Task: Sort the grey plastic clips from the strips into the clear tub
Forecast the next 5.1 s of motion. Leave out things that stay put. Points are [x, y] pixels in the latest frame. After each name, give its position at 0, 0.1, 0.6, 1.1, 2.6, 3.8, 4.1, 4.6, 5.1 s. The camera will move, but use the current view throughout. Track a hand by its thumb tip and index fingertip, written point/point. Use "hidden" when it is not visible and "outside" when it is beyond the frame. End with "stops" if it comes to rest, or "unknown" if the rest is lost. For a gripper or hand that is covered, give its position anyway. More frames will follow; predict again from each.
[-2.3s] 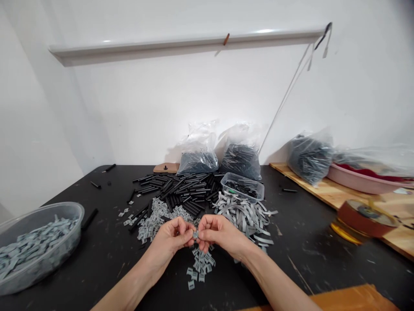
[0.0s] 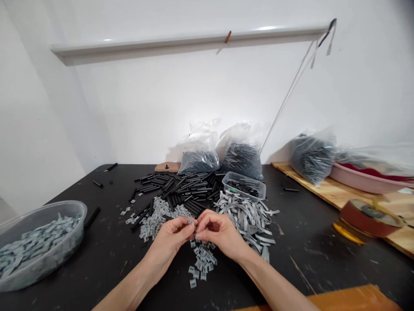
grey strip with plastic clip: [195, 225] [195, 228] [199, 234] [196, 234] [194, 230] [194, 226] [195, 226] [183, 217] hidden
left hand: [195, 224]/[196, 225] [194, 224]/[196, 226] [201, 240]/[201, 250] [197, 227]/[196, 234] [199, 231]/[200, 228] [194, 225]/[192, 227] [197, 228]/[196, 227] [183, 215]/[184, 217] [134, 212]/[135, 206]
right hand: [198, 235]/[201, 232] [200, 230]/[199, 225] [202, 238]/[201, 235] [199, 235]/[199, 231] [200, 230]/[208, 224] [198, 226]/[194, 225] [197, 226]/[196, 227] [203, 223]/[207, 225] [233, 218]/[230, 218]

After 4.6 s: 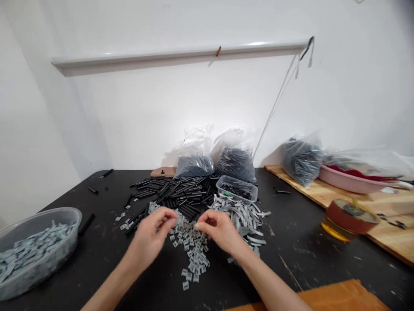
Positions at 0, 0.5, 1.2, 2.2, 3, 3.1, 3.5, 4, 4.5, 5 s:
small grey plastic clip: hidden hidden hidden [190, 226] [192, 232] [193, 233] [191, 235] [189, 234] [191, 237] [192, 238]
short grey strip: hidden hidden hidden [193, 227] [200, 241] [202, 242] [200, 241] [196, 237] [192, 239] [192, 239]
left hand: [176, 218]/[178, 219] [129, 216]/[130, 210] [179, 246]/[178, 248] [187, 226]/[187, 222] [192, 235]/[191, 223] [192, 235]/[192, 221] [196, 240]/[197, 228] [190, 232]/[191, 226] [191, 236]/[190, 232] [193, 237]/[191, 234]
right hand: [196, 225]/[199, 227] [226, 220]/[223, 220] [219, 218]/[216, 219] [193, 231]/[194, 231] [195, 236]/[196, 235] [196, 236]/[197, 236] [196, 240]/[197, 232] [198, 235]/[194, 232] [196, 238]/[196, 238] [195, 239]/[196, 237]

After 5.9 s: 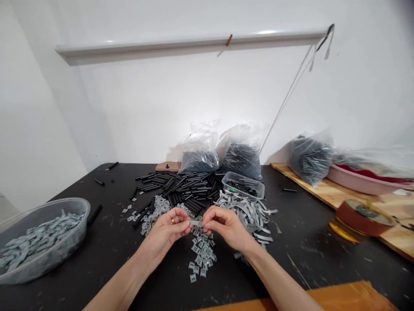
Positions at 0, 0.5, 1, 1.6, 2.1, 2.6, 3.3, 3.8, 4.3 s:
left hand: [191, 223]/[188, 216] [198, 225]/[198, 223] [198, 228]/[196, 226] [201, 230]/[202, 227] [201, 229]/[202, 225] [201, 229]/[203, 227] [204, 235]/[203, 226] [196, 225]/[196, 225] [196, 227]/[198, 225]
right hand: [205, 224]/[204, 227] [201, 234]/[202, 231] [202, 228]/[198, 229] [199, 230]/[203, 220] [203, 228]/[203, 216] [201, 230]/[205, 222] [206, 231]/[211, 222] [200, 226]/[197, 221] [198, 227]/[201, 229]

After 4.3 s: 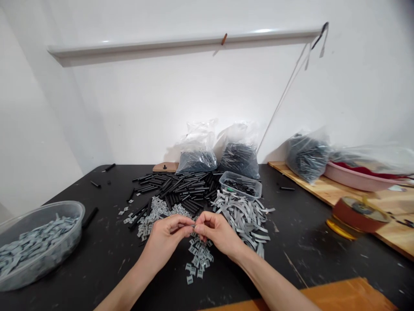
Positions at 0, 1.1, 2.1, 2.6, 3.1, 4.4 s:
right hand: [194, 228]/[198, 229] [225, 206]/[222, 210] [200, 219]/[198, 216] [199, 221]/[198, 219] [201, 218]/[199, 218] [199, 223]/[197, 217]

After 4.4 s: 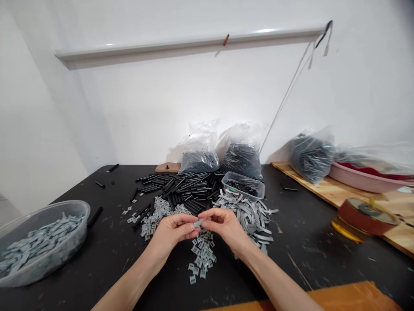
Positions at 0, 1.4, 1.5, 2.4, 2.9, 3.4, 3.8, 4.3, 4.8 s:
small grey plastic clip: [197, 224] [198, 231] [198, 231] [199, 229] [199, 228] [199, 228] [197, 229] [194, 235] [197, 222]
short grey strip: [199, 223] [199, 232] [199, 232] [199, 230] [199, 229] [199, 229] [197, 229] [194, 225] [192, 220]
left hand: [197, 223]/[197, 220] [198, 231]/[197, 227] [197, 231]/[197, 226] [199, 228]/[201, 226] [198, 227]/[199, 225] [199, 229]/[200, 226] [198, 227]/[195, 225] [197, 229]/[188, 228] [196, 222]/[199, 216]
right hand: [202, 223]/[199, 218] [204, 236]/[203, 235] [203, 233]/[203, 232] [200, 229]/[202, 229] [201, 226]/[202, 227] [200, 228]/[202, 229] [198, 230]/[197, 227] [202, 230]/[200, 235] [204, 219]/[205, 222]

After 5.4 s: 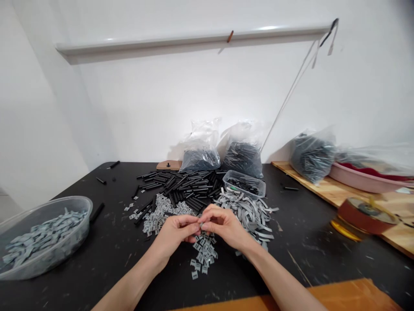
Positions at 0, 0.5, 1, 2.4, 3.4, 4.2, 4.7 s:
small grey plastic clip: [200, 225] [198, 226] [200, 225] [200, 224] [202, 230] [201, 226] [169, 204]
short grey strip: [199, 225] [198, 226] [200, 225] [199, 224] [202, 230] [201, 226] [169, 204]
left hand: [202, 225]/[203, 224] [201, 224]/[200, 223] [201, 225]/[202, 223] [203, 224]/[205, 222] [203, 230]/[200, 234] [199, 224]/[202, 226] [162, 197]/[164, 200]
right hand: [203, 226]/[201, 224] [202, 228]/[201, 227] [201, 227]/[205, 219] [205, 225]/[208, 217] [205, 231]/[204, 221] [203, 227]/[205, 220] [225, 211]/[225, 212]

